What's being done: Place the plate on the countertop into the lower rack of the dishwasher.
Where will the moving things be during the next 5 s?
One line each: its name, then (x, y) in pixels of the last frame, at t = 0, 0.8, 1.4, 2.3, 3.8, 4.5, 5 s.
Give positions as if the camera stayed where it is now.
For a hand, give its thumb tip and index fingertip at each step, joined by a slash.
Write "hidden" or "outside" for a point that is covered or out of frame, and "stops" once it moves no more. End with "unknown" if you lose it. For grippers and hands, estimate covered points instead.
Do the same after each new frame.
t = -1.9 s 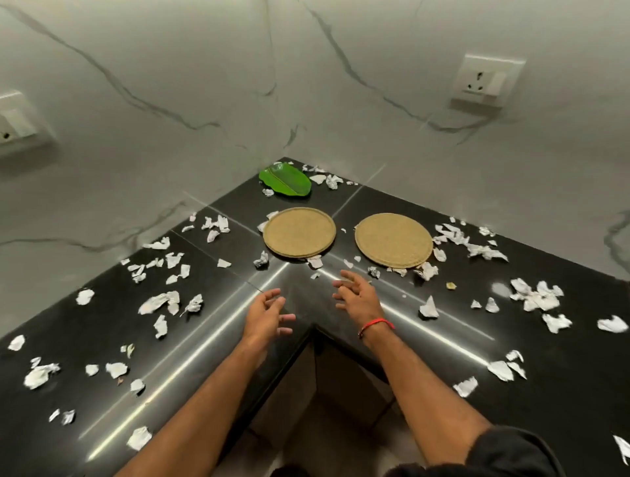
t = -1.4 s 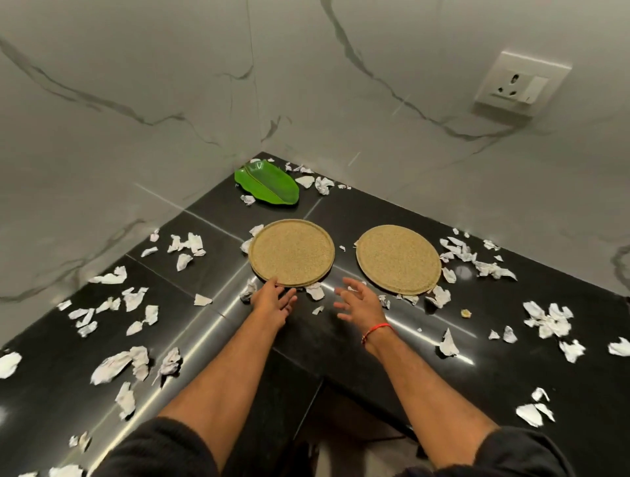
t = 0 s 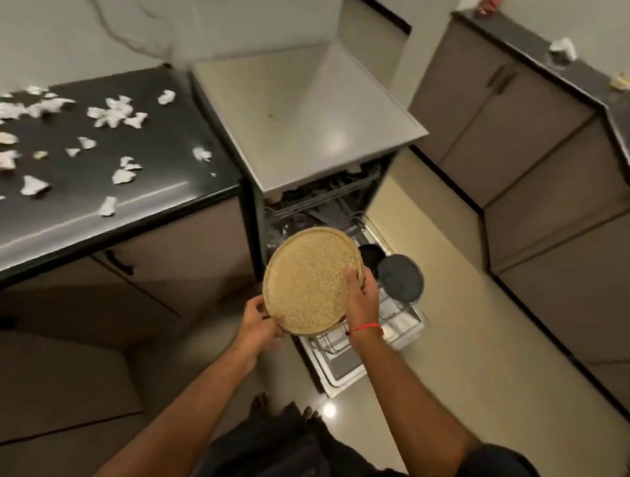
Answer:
round tan speckled plate: (312, 280) (364, 304) (331, 314) (337, 312) hidden hidden hidden
left hand: (286, 318)/(269, 299) (355, 311)/(350, 312) (325, 314)/(317, 318) (338, 315)/(330, 314) (108, 404)/(103, 388) outside outside
right hand: (351, 272)/(346, 270) (375, 329)/(375, 326) (338, 343)/(338, 345) (346, 345)/(343, 346) (128, 333)/(113, 340) outside outside

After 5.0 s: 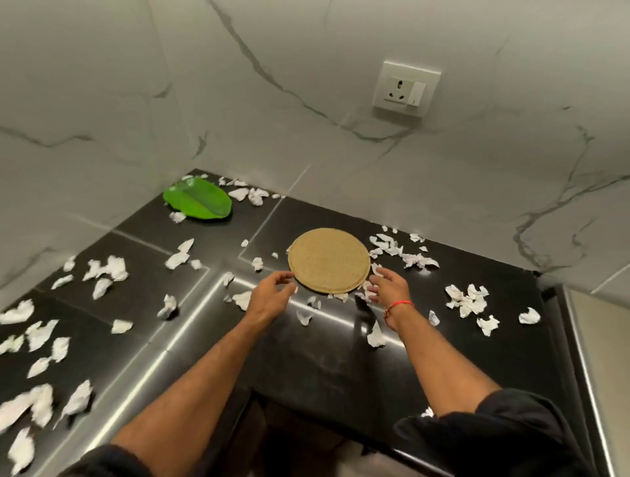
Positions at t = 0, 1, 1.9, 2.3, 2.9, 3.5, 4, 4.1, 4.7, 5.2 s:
round tan speckled plate: (329, 261) (331, 214) (407, 420) outside outside hidden outside outside outside outside
left hand: (293, 282)/(293, 274) (288, 221)/(293, 212) (348, 383)/(340, 366) outside outside outside outside outside outside outside
right hand: (370, 283)/(373, 273) (374, 238)/(375, 221) (477, 424)/(480, 400) outside unknown

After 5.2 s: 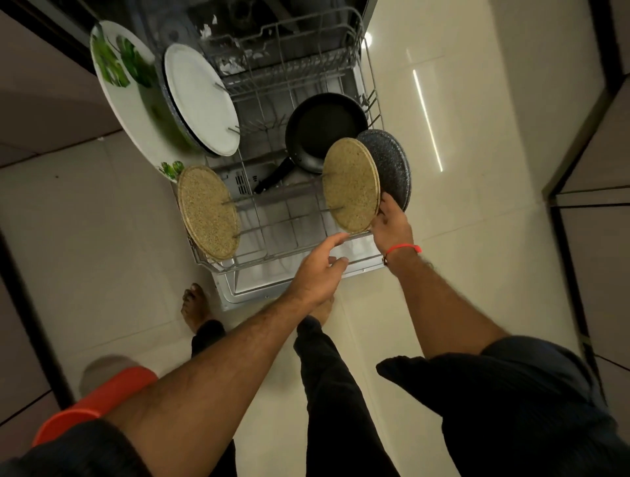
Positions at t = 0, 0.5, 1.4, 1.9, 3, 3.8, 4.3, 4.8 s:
left hand: (343, 259)/(344, 234) (105, 390)/(113, 320) unknown
right hand: (373, 222)/(377, 201) (248, 284)/(231, 258) unknown

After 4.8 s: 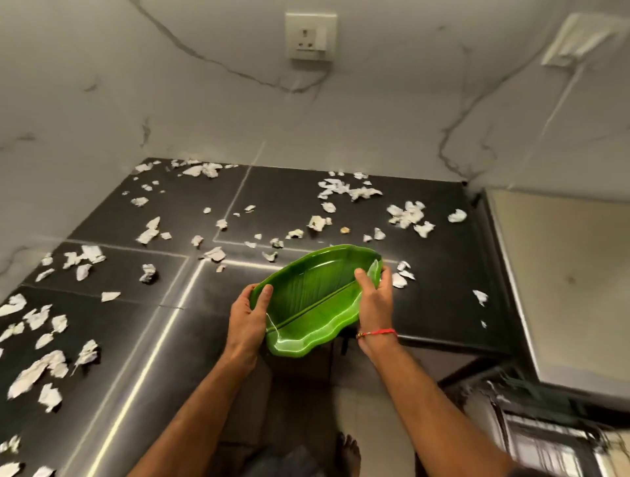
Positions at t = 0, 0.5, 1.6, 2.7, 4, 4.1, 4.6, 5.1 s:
green leaf-shaped plate: (315, 299) (425, 463) outside outside outside outside outside outside
left hand: (271, 288)/(277, 290) (372, 476)/(375, 450) outside outside outside outside outside outside
right hand: (357, 276)/(371, 261) outside/(492, 472) outside outside outside outside outside outside

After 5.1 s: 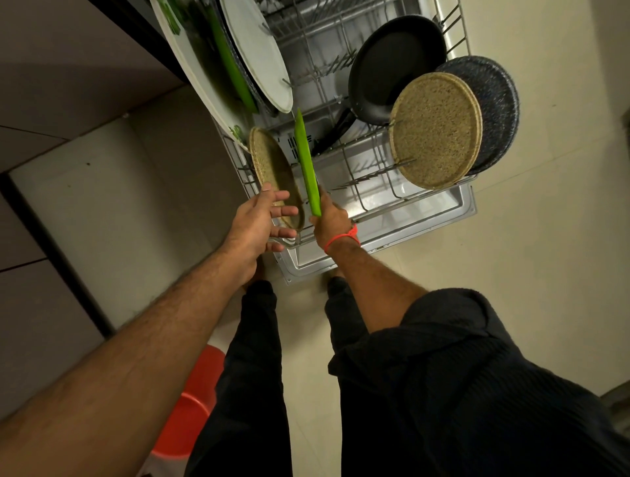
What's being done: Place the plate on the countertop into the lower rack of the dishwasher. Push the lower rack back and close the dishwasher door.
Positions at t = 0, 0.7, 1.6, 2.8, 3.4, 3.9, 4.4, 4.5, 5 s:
left hand: (269, 184)/(289, 194) (273, 193)/(291, 198) (306, 230)/(318, 226) unknown
right hand: (315, 221)/(320, 185) (325, 213)/(327, 179) (403, 208)/(400, 185) unknown

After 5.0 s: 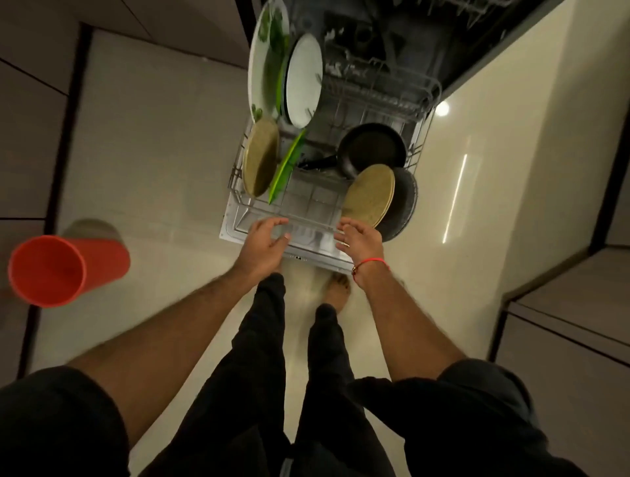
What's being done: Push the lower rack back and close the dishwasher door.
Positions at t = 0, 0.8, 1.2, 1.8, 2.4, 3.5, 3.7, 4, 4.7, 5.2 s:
wire dishwasher plate rack: (330, 152) (326, 146) (339, 97) (347, 70) (347, 66) (344, 93) stops
large white leaf-print plate: (266, 61) (266, 61) (266, 61) (266, 61) outside (258, 68) (262, 67) (272, 59) (240, 75) (265, 68)
left hand: (288, 235)/(287, 222) (281, 205)/(284, 210) (295, 161)/(294, 164) (289, 117)/(286, 119) (281, 13)/outside (237, 71)/(235, 39) (253, 79)/(248, 44) (271, 91)/(257, 58) (222, 95)/(214, 70) (257, 125)/(254, 132)
right hand: (346, 230)/(339, 224) (321, 214)/(328, 210) (339, 173)/(349, 173) (352, 128)/(356, 134) (352, 127)/(353, 133) (342, 164)/(345, 171) stops

